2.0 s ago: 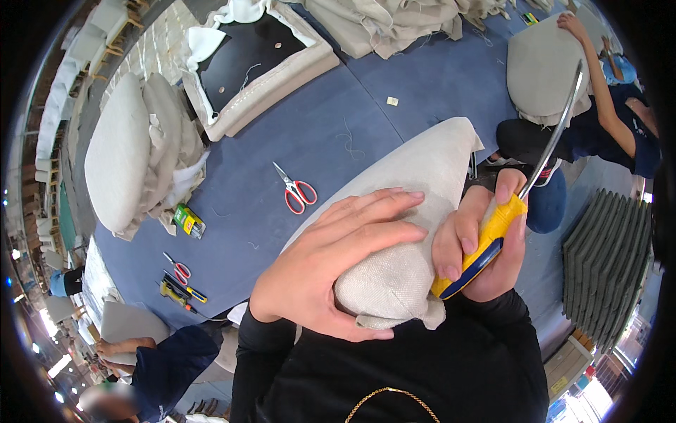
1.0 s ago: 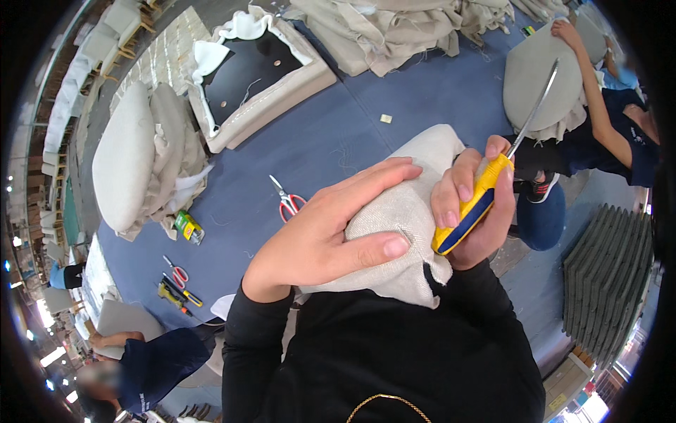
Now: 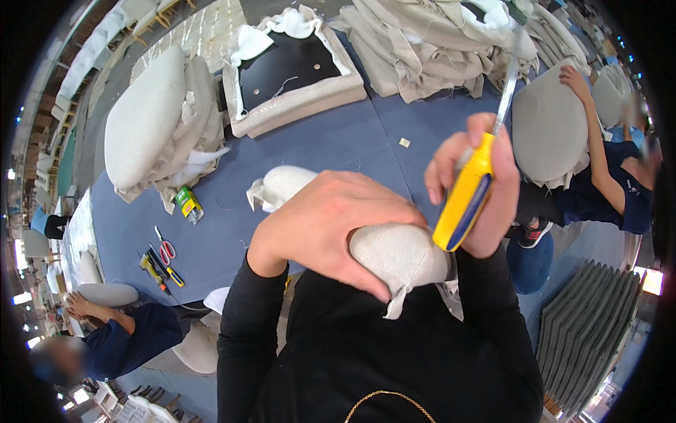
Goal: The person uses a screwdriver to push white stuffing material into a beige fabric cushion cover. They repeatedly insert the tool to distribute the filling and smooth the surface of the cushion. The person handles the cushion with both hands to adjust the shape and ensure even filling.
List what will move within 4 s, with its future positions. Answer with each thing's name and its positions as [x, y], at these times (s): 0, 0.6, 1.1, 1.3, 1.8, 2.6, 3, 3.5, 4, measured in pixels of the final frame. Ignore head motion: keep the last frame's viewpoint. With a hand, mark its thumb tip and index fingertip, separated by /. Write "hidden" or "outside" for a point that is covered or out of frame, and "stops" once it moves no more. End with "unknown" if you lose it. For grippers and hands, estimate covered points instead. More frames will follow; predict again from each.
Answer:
beige fabric seat cushion: [370, 238] [380, 233] [380, 233] [380, 233] [364, 208] [368, 193] [371, 189] [368, 185] [363, 188]
yellow and blue screwdriver: [481, 161] [309, 109] [348, 119] [340, 117] [375, 60] [372, 195] [372, 207] [372, 217] [358, 208]
wad of white stuffing: hidden [390, 111] [409, 117] [410, 119] [439, 132] [491, 161] [480, 153] [480, 146] hidden
small tuft of white stuffing: hidden hidden hidden hidden [402, 69] [412, 197] hidden hidden hidden
left hand: [386, 284]/[415, 220] [358, 131]/[347, 117] [391, 129]/[382, 144] [389, 128]/[381, 145] [395, 74]/[400, 74] [402, 203]/[400, 193] [377, 218]/[370, 203] [368, 230]/[368, 214] [353, 221]/[354, 204]
right hand: [505, 132]/[471, 142] [404, 96]/[386, 87] [406, 100]/[390, 111] [423, 94]/[404, 103] [423, 257]/[412, 219] [453, 147]/[464, 162] [439, 157]/[447, 148] [439, 155]/[446, 144] [437, 156]/[438, 148]

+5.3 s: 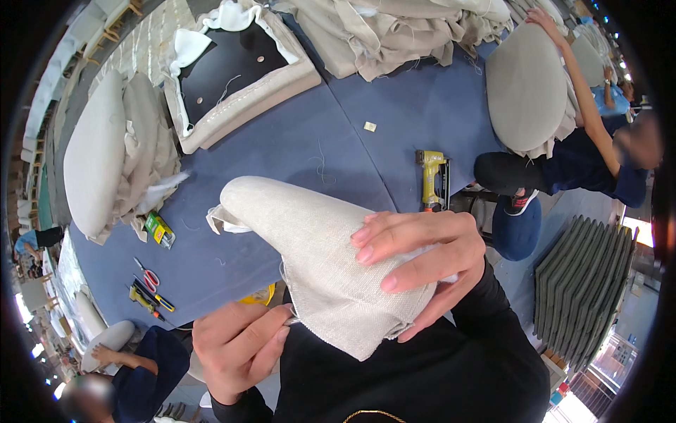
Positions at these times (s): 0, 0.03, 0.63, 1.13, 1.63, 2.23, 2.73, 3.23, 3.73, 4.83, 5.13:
beige fabric seat cushion: [333, 254] [333, 254] [327, 256] [288, 252] [292, 259] [296, 312] [340, 300] [367, 279] [343, 280] [309, 313] [279, 309]
yellow and blue screwdriver: [289, 320] [289, 321] [273, 321] [177, 300] [190, 346] [371, 168] [393, 165] [499, 302] [496, 217] [374, 223] [279, 182]
wad of white stuffing: [428, 257] [428, 257] [415, 254] [347, 232] [348, 232] [335, 228] [411, 191] [509, 319] [503, 232] [376, 259] [346, 217]
left hand: [283, 327]/[285, 312] [284, 327]/[285, 312] [268, 328]/[269, 312] [183, 318]/[181, 292] [172, 420]/[138, 370] [308, 227]/[330, 172] [338, 367]/[345, 342] [353, 359]/[383, 297] [346, 368]/[377, 329] [326, 281]/[326, 224] [257, 214]/[254, 202]
right hand: [397, 329]/[388, 284] [397, 329]/[389, 285] [392, 328]/[392, 287] [341, 309]/[321, 275] [308, 303]/[281, 231] [324, 238]/[282, 180] [463, 149]/[383, 164] [587, 320]/[496, 319] [543, 215]/[501, 215] [355, 247]/[327, 230] [322, 263]/[313, 186]

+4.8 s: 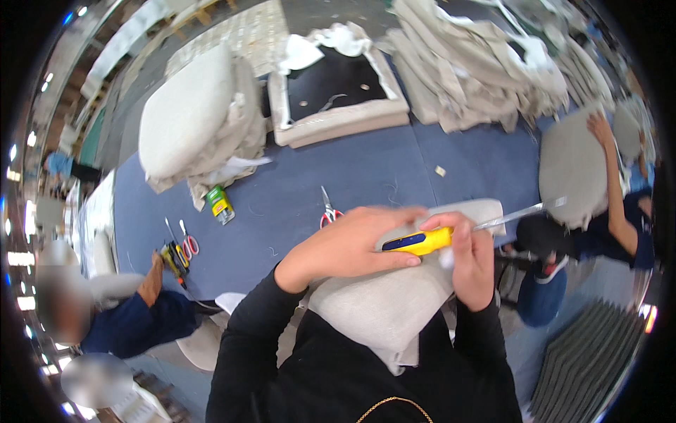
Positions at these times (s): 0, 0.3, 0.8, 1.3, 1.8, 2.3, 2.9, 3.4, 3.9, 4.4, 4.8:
beige fabric seat cushion: [391, 286] [363, 279] [363, 279] [382, 278] [344, 302] [366, 214] [364, 210] [362, 212] [406, 212] [405, 167] [407, 171]
yellow and blue screwdriver: [444, 237] [359, 195] [330, 174] [330, 174] [330, 174] [330, 174] [330, 174] [330, 174] [330, 174] hidden hidden
wad of white stuffing: [448, 257] [432, 220] [396, 213] [258, 290] [287, 222] [287, 222] [287, 222] [287, 222] [287, 222] hidden hidden
left hand: [413, 261]/[421, 218] [345, 209]/[344, 199] [378, 227]/[387, 204] [254, 283]/[248, 280] [249, 279]/[261, 260] [286, 232]/[282, 222] [298, 247]/[283, 239] [289, 237]/[286, 238] [367, 198]/[379, 201] [378, 170]/[369, 141] [363, 193]/[347, 149]
right hand: [456, 222]/[428, 218] [425, 235]/[428, 182] [386, 224]/[388, 209] [439, 264]/[451, 230] [446, 259]/[439, 264] [436, 223]/[435, 216] [443, 202]/[426, 200] [446, 232]/[427, 232] [430, 257]/[428, 220] [351, 197]/[333, 201] [443, 230]/[456, 213]

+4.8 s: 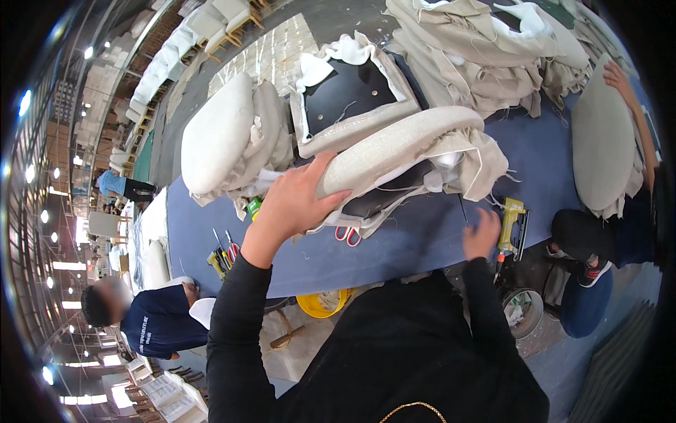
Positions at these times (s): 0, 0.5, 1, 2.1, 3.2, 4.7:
beige fabric seat cushion: [391, 167] [375, 164] [376, 162] [390, 156] [387, 164] [385, 163]
yellow pneumatic staple gun: [512, 227] [491, 204] [364, 210] [381, 198] [376, 216] [356, 230]
left hand: [347, 192]/[332, 155] [323, 175]/[309, 142] [317, 136]/[316, 149] [336, 187]/[351, 132] [334, 197]/[342, 146] [316, 214]/[328, 161]
right hand: [470, 228]/[481, 209] [483, 205]/[495, 200] [357, 227]/[362, 198] [371, 214]/[373, 176] [367, 225]/[365, 190] [354, 248]/[349, 202]

